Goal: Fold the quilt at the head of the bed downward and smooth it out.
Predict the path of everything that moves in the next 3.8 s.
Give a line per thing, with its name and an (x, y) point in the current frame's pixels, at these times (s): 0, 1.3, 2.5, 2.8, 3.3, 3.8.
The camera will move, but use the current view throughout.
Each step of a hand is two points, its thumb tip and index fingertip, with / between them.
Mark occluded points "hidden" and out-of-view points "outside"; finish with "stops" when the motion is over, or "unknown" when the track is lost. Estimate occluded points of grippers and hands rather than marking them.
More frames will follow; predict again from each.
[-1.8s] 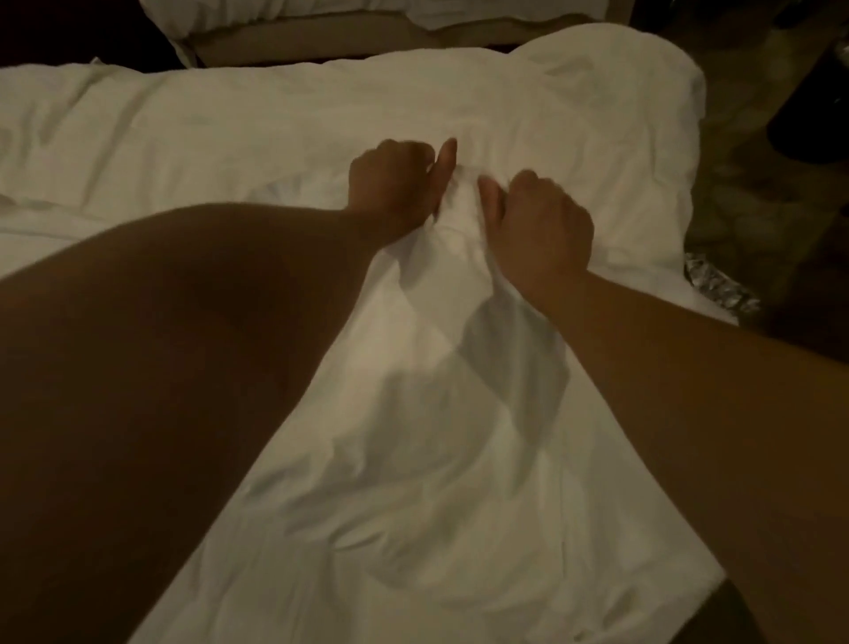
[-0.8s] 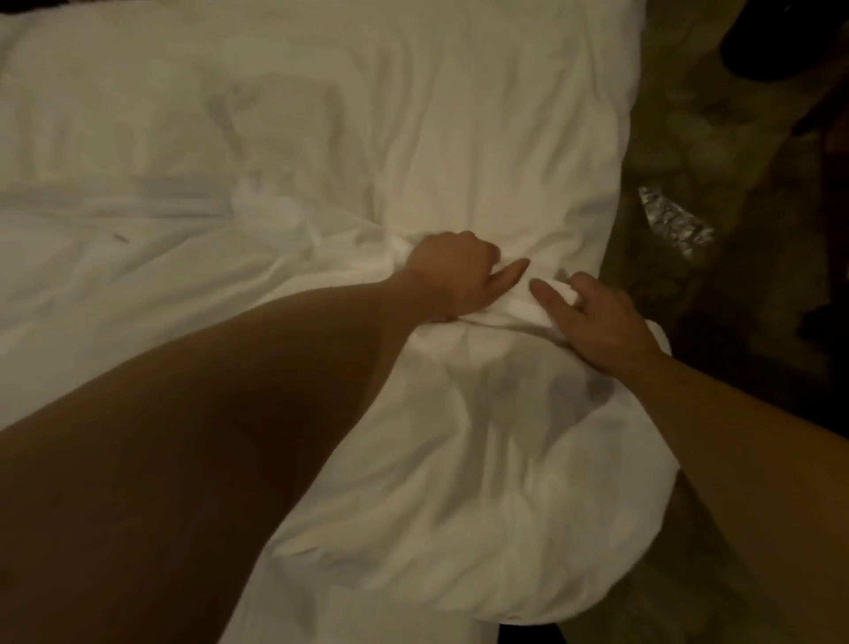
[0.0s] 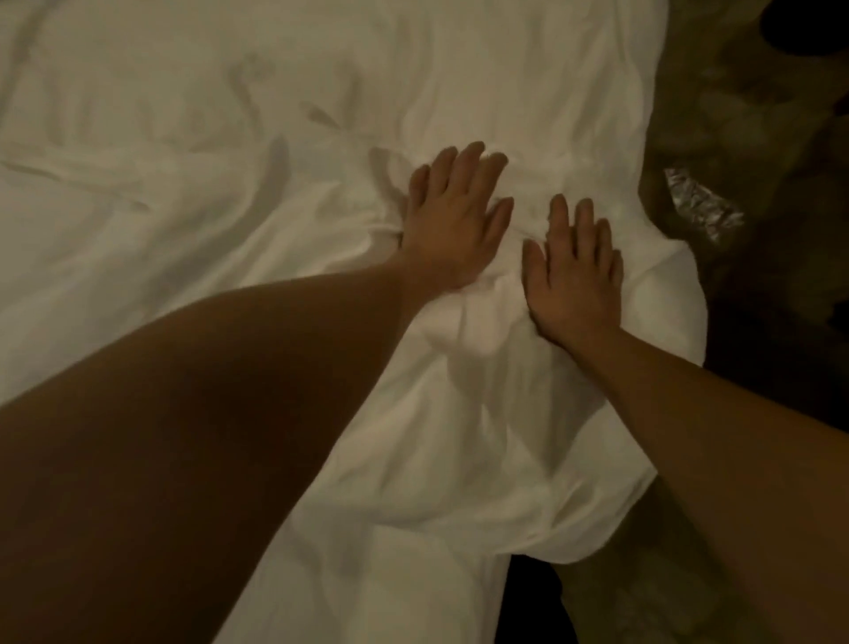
white quilt: (325, 199) (253, 470) (362, 479) (351, 479) (379, 478) (393, 479)
left hand: (500, 209)/(488, 167) (471, 465)/(447, 408) (571, 475)/(510, 460) (601, 491)/(551, 457) (637, 488)/(587, 454) (639, 490)/(584, 460)
right hand: (533, 248)/(562, 205) (546, 515)/(583, 462) (749, 497)/(728, 472) (719, 497)/(699, 466) (712, 491)/(681, 469) (697, 487)/(667, 464)

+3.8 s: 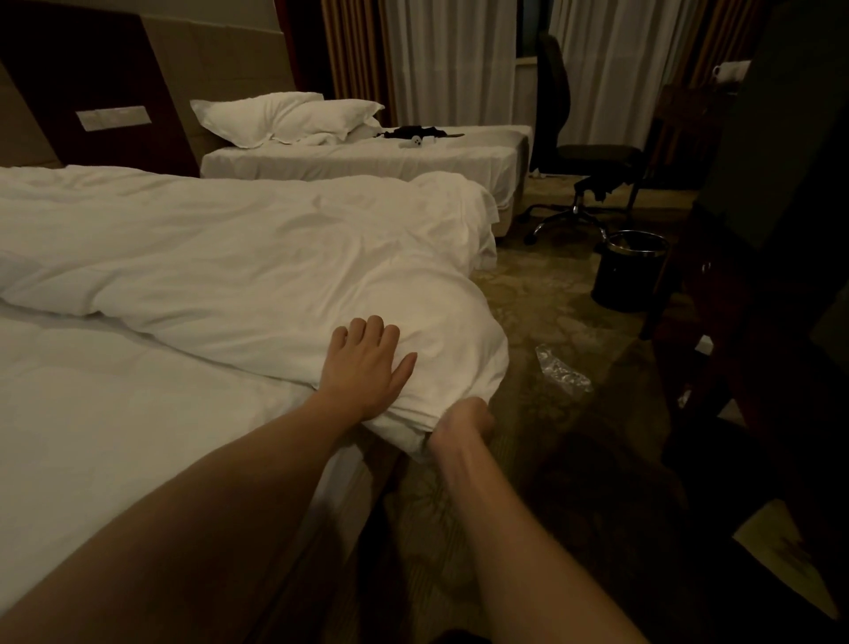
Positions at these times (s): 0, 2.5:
left hand: (409, 353)/(382, 344) (417, 364)/(381, 379)
right hand: (474, 414)/(461, 413) (500, 410)/(471, 413)

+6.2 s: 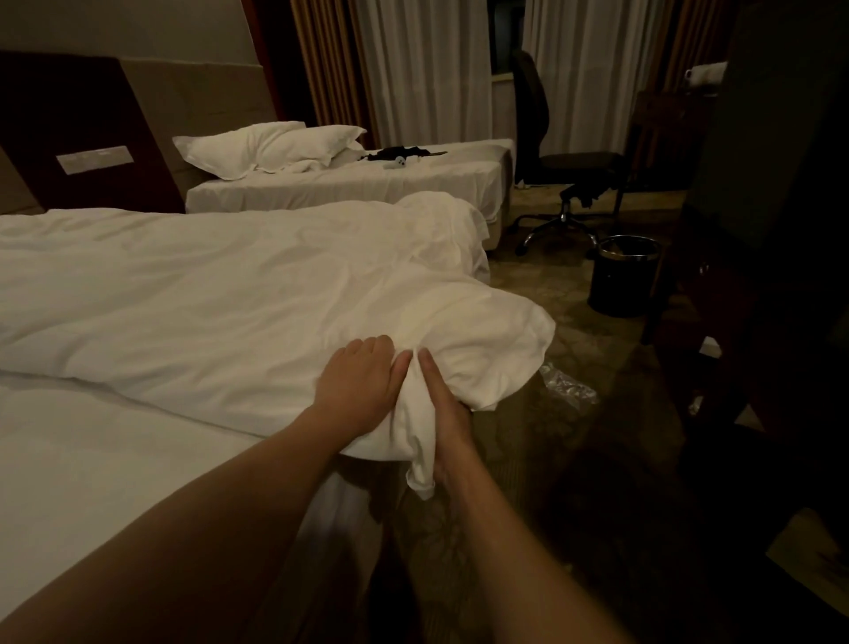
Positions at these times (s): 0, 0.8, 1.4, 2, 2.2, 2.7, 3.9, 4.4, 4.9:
white quilt: (245, 299) (236, 296) (246, 298) (253, 294) (250, 295) (256, 289) (301, 289) (307, 291) (312, 294)
left hand: (407, 350)/(383, 367) (393, 339)/(367, 362) (411, 361)/(382, 378) (409, 368)/(381, 384) (409, 370)/(380, 386) (415, 367)/(385, 383) (475, 347)/(455, 311) (476, 359)/(458, 324) (497, 341)/(479, 301)
right hand: (418, 350)/(416, 363) (405, 349)/(398, 360) (449, 365)/(414, 382) (459, 356)/(413, 372) (447, 356)/(404, 375) (453, 354)/(419, 362) (500, 341)/(444, 355) (483, 347)/(443, 349) (523, 323)/(486, 331)

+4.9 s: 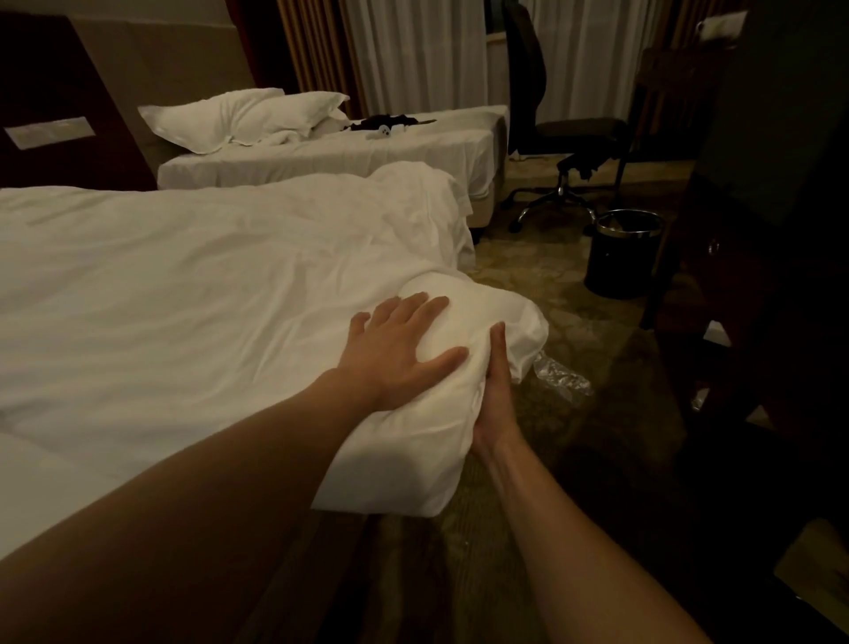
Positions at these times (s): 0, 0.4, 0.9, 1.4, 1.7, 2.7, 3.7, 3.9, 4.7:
white quilt: (225, 292) (214, 286) (187, 271) (209, 261) (196, 263) (90, 304) (190, 268) (142, 273) outside
left hand: (461, 348)/(444, 296) (450, 393)/(439, 343) (337, 331)/(336, 295) (375, 308)/(380, 277) (358, 288)/(349, 256) (291, 380)/(308, 348) (345, 294)/(347, 270) (306, 306)/(316, 281) (86, 340)/(109, 307)
right hand: (494, 323)/(454, 330) (478, 382)/(445, 394) (340, 341)/(359, 316) (373, 325)/(392, 305) (397, 331)/(411, 333) (325, 393)/(352, 372) (367, 330)/(390, 325) (303, 335)/(335, 314) (74, 367)/(110, 330)

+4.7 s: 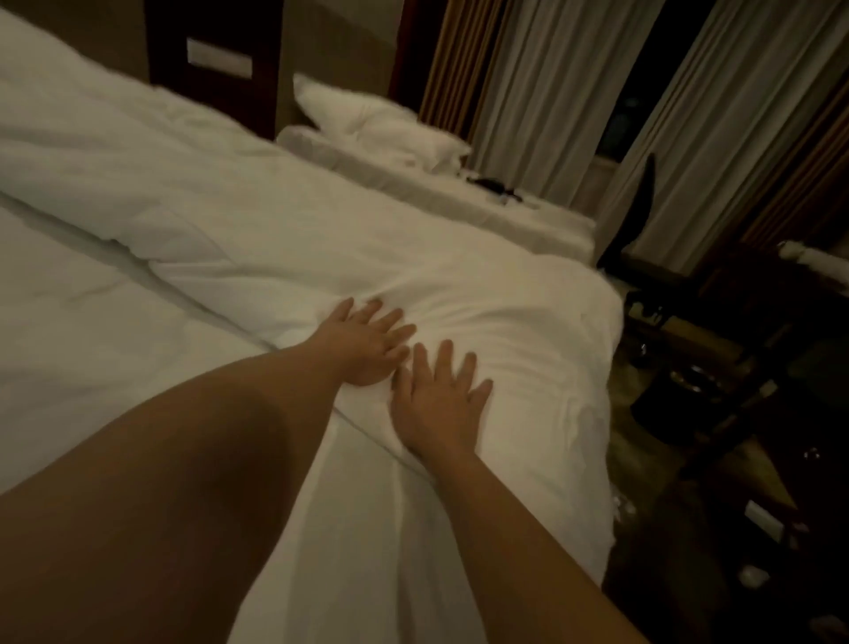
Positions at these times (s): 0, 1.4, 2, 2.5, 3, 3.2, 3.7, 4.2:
white quilt: (318, 239) (355, 232) (342, 222) (314, 214) (305, 210) (293, 203) (255, 204) (248, 196)
left hand: (406, 344)/(413, 316) (393, 270)/(397, 263) (401, 218)/(384, 212) (361, 258)/(371, 257) (305, 232)/(307, 226) (305, 262)/(325, 261) (267, 278)/(295, 273) (230, 271)/(259, 259)
right hand: (405, 369)/(422, 342) (450, 313)/(467, 308) (404, 264)/(426, 261) (393, 276)/(416, 277) (364, 301)/(390, 304) (313, 302)/(340, 298) (266, 301)/(293, 290) (231, 287)/(264, 278)

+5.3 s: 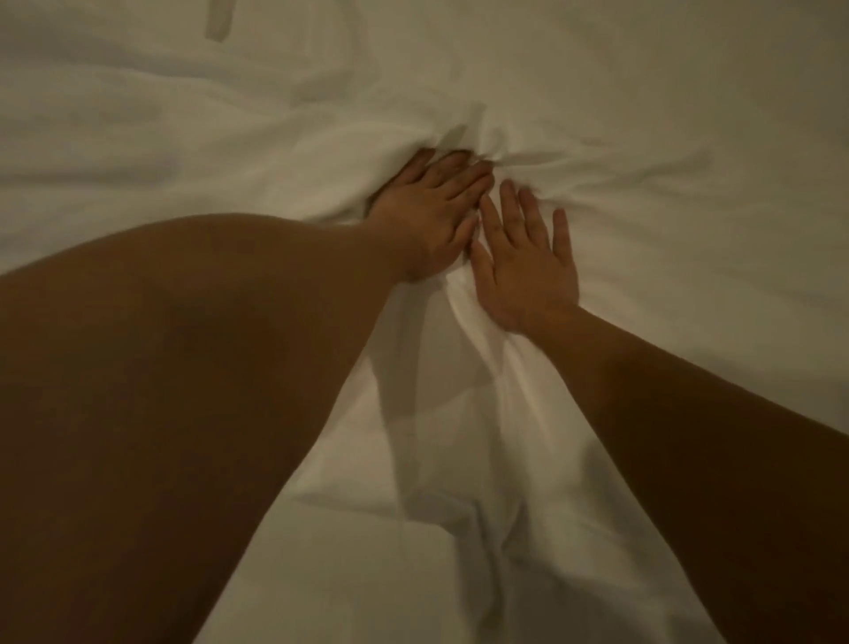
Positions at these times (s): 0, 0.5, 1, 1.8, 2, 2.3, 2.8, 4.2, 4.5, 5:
white quilt: (424, 153) (409, 152) (327, 184) (198, 212) (177, 174) (190, 119) (204, 122) (6, 191) outside outside
left hand: (474, 218)/(484, 176) (409, 155)/(404, 117) (308, 270)/(311, 216) (228, 358)/(233, 293) (221, 288)/(248, 240) (193, 164)/(216, 117) (181, 128)/(190, 83) outside outside/(10, 249) outside
right hand: (477, 243)/(491, 195) (523, 207)/(557, 173) (401, 365)/(412, 314) (284, 379)/(339, 329) (210, 312)/(231, 258) (194, 204)/(219, 156) (254, 178)/(290, 137) (153, 410)/(211, 354) (10, 349)/(58, 288) (3, 119)/(40, 75)

